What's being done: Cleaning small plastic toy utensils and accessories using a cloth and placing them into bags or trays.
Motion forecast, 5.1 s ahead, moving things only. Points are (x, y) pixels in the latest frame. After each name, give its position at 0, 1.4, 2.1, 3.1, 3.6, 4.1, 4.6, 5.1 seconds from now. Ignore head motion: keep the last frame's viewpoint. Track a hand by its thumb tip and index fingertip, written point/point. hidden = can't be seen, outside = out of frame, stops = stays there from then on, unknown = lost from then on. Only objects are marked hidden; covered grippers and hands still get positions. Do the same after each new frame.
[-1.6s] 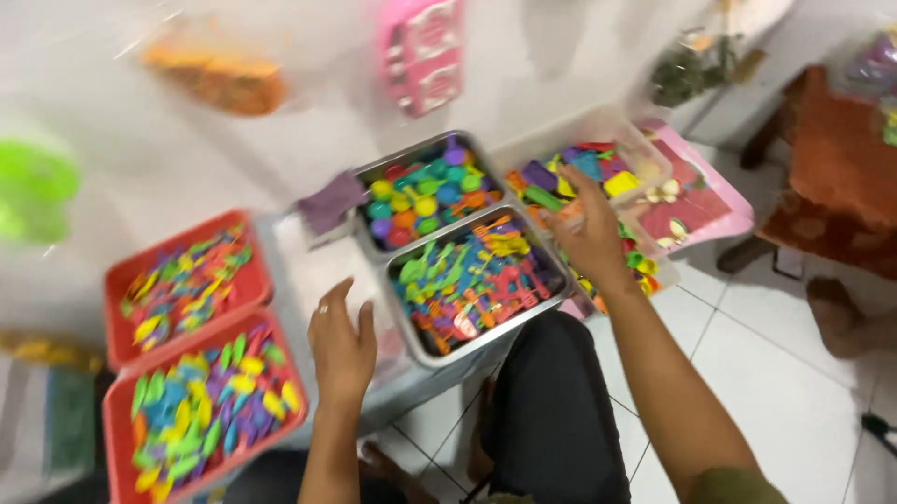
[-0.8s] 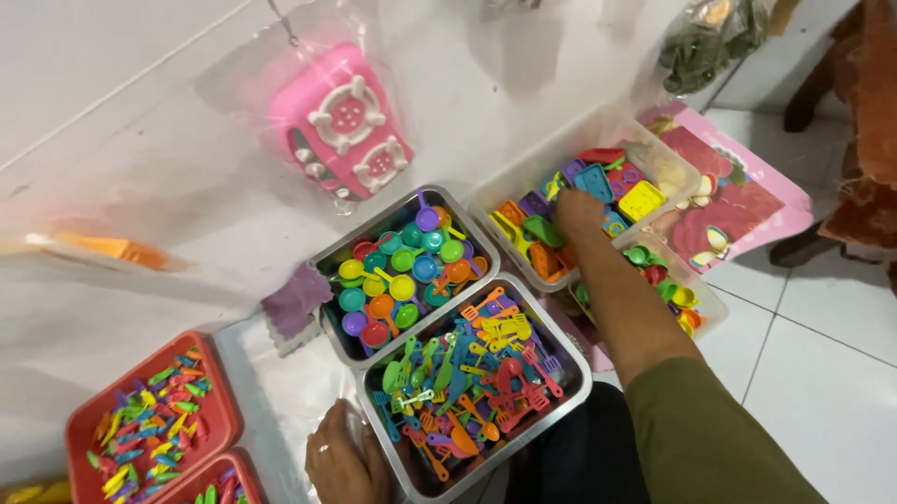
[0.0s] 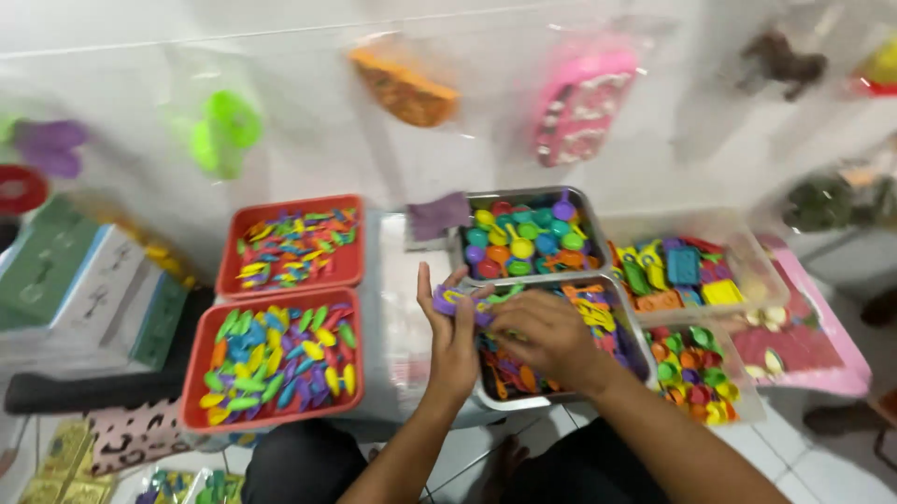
purple toy stove with yellow burners: (461, 302) hidden (361, 336) stops
purple and grey cloth: (437, 217) (404, 218) (430, 311) (425, 306) (431, 327) (442, 334) (452, 344) (527, 256)
left hand: (465, 300)/(418, 268) (427, 301)/(419, 289) (416, 299)/(431, 325) (405, 298)/(445, 293) (440, 329)/(435, 298) (422, 321)/(424, 296) (438, 373)/(435, 317) (409, 338)/(389, 287)
right hand: (487, 332)/(488, 322) (427, 223)/(425, 212) (436, 319)/(428, 315) (414, 329)/(408, 322) (455, 313)/(446, 298) (475, 302)/(480, 292) (479, 379)/(459, 336) (538, 257)/(542, 239)

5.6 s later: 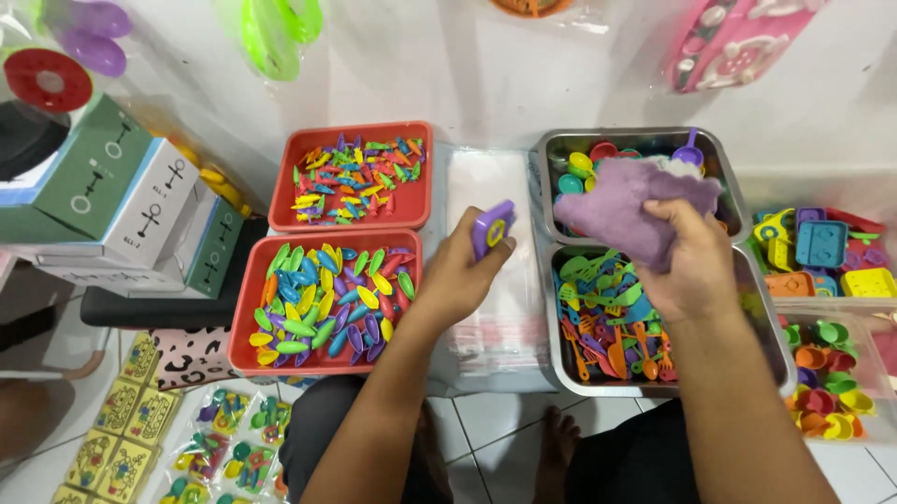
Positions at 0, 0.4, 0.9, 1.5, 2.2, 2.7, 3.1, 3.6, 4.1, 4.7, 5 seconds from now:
purple toy stove with yellow burners: (492, 230) (465, 229) (421, 229) (343, 228) (351, 214) (325, 230) (347, 222) (363, 214) (376, 208) (367, 214) (364, 217)
purple and grey cloth: (634, 207) (451, 258) (445, 245) (471, 220) (463, 256) (450, 265) (457, 253) (477, 246) (442, 255) (435, 264) (431, 270)
left hand: (509, 244)/(498, 233) (376, 202)/(459, 164) (393, 214)/(484, 216) (405, 195)/(465, 171) (388, 207)/(455, 174) (341, 215)/(392, 170) (369, 201)/(435, 164) (441, 209)/(488, 282) (368, 188)/(441, 162) (368, 187)/(424, 161) (361, 195)/(412, 171)
right hand: (659, 210)/(662, 182) (455, 329)/(440, 246) (449, 286)/(436, 242) (470, 250)/(464, 222) (460, 297)/(449, 263) (445, 288)/(441, 268) (459, 282)/(445, 241) (467, 278)/(470, 234) (439, 302)/(430, 249) (451, 311)/(421, 249) (446, 316)/(418, 251)

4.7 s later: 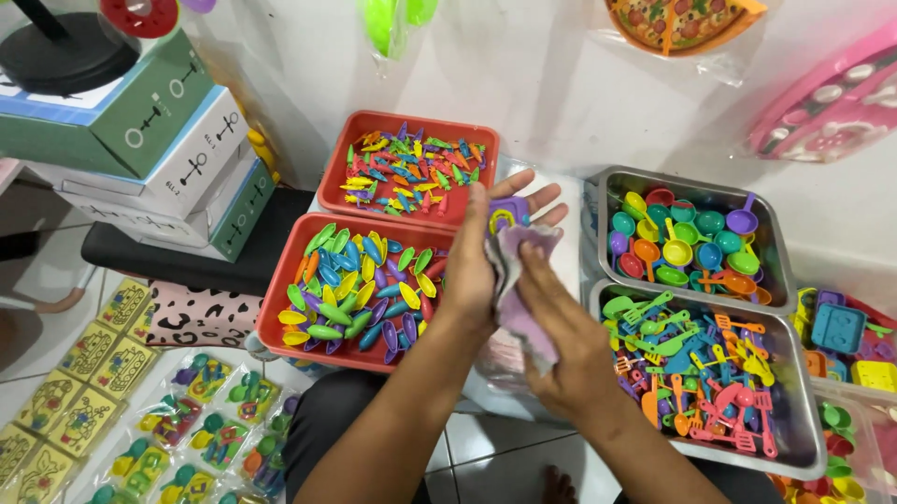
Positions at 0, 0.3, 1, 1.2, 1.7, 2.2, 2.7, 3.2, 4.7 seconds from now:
purple toy stove with yellow burners: (506, 224) (497, 224) (506, 227) (508, 228) (515, 230) (511, 229) (508, 227) (544, 230) (476, 242)
purple and grey cloth: (521, 284) (516, 289) (571, 266) (553, 263) (521, 288) (545, 258) (521, 291) (552, 294) (513, 315)
left hand: (471, 190)/(526, 175) (455, 195)/(509, 182) (562, 244)/(568, 282) (509, 215)/(559, 219) (456, 202)/(536, 183) (489, 217)/(562, 210) (452, 202)/(533, 186) (505, 214)/(568, 208) (409, 190)/(483, 158)
right hand: (525, 336)/(514, 266) (518, 340)/(509, 268) (574, 289)/(557, 239) (548, 303)/(529, 265) (512, 347)/(517, 303) (534, 308)/(541, 270) (522, 351)/(518, 301) (540, 327)/(543, 270) (509, 362)/(497, 291)

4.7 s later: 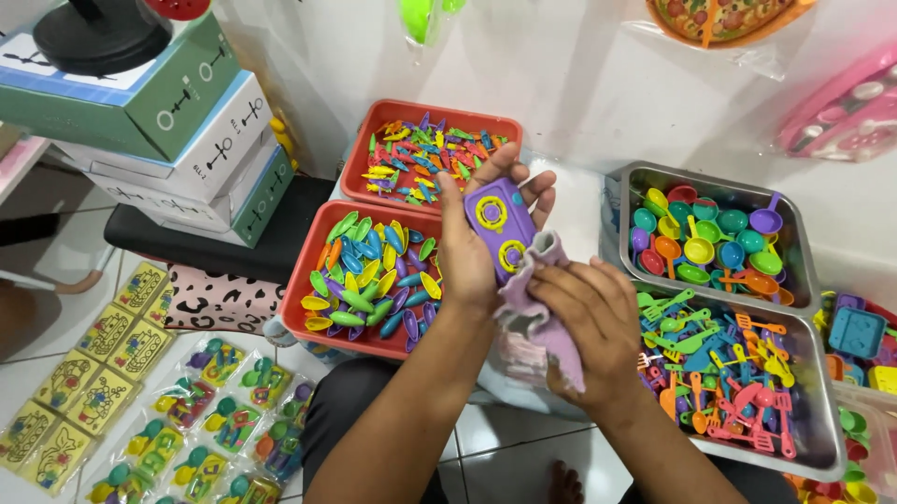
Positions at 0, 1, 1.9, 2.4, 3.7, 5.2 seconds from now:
purple toy stove with yellow burners: (502, 231) (500, 235) (610, 266) (594, 304) (623, 246) (594, 259)
purple and grey cloth: (541, 305) (593, 272) (662, 254) (625, 304) (670, 259) (616, 267)
left hand: (436, 175)/(513, 145) (451, 179)/(501, 167) (596, 235)/(614, 252) (598, 227)/(606, 281) (625, 244)/(597, 216) (579, 215)/(608, 201)
right hand: (537, 352)/(524, 281) (622, 276)/(614, 253) (661, 258)/(668, 225) (628, 305)/(603, 274) (644, 245)/(650, 256) (588, 273)/(631, 230)

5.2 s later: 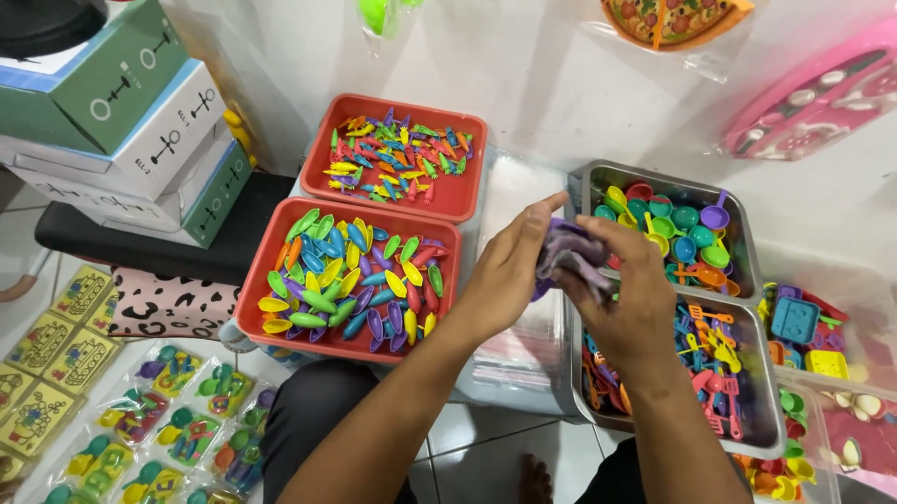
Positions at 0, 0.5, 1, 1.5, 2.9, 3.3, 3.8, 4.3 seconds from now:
purple toy stove with yellow burners: (555, 253) (539, 245) (552, 243) (557, 240) (558, 261) (552, 270) (548, 250) (545, 250)
purple and grey cloth: (576, 260) (580, 261) (568, 271) (562, 277) (603, 257) (589, 259) (556, 289) (560, 280)
left hand: (540, 210)/(568, 197) (520, 193)/(572, 204) (526, 194)/(587, 210) (528, 200)/(586, 209) (539, 214)/(587, 212) (546, 220)/(579, 253) (533, 210)/(572, 221) (531, 201)/(574, 215)
right hand: (550, 267)/(589, 224) (573, 259)/(577, 250) (557, 264)/(570, 267) (545, 264)/(544, 263) (601, 251)/(598, 252) (592, 250)/(578, 255) (549, 294)/(541, 284) (551, 271)/(544, 273)

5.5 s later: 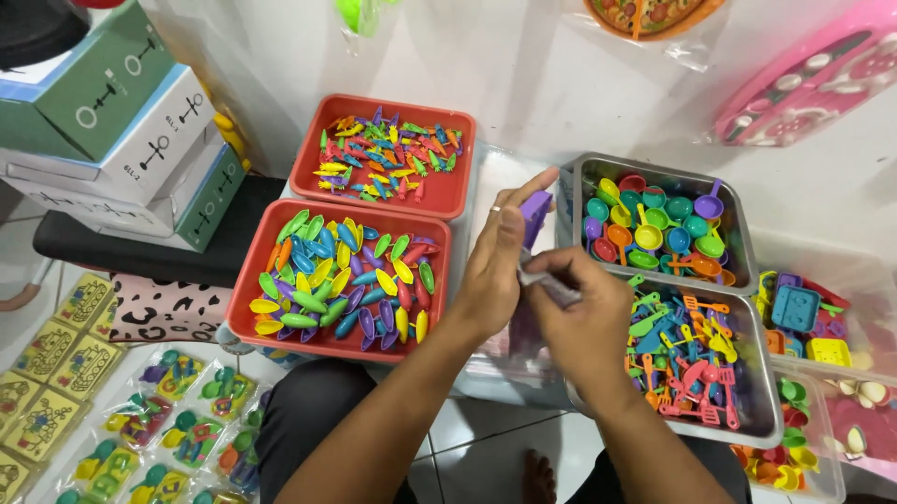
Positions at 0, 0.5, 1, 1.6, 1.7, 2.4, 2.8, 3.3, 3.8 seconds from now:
purple toy stove with yellow burners: (533, 224) (525, 231) (525, 230) (516, 230) (521, 231) (539, 234) (524, 250) (545, 225) (523, 232)
purple and grey cloth: (538, 297) (569, 280) (523, 290) (532, 293) (523, 303) (544, 285) (547, 287) (548, 279) (529, 277)
left hand: (510, 208)/(554, 166) (490, 204)/(552, 156) (489, 197)/(554, 168) (480, 188)/(539, 175) (488, 187)/(549, 177) (506, 204)/(564, 195) (499, 194)/(554, 196) (523, 211)/(566, 201) (490, 195)/(544, 187)
right hand: (533, 288)/(529, 275) (555, 270)/(564, 255) (523, 284)/(516, 299) (530, 284)/(520, 295) (506, 289)/(501, 296) (530, 270)/(526, 269) (557, 261)/(539, 259) (545, 265)/(564, 259) (529, 272)/(516, 258)

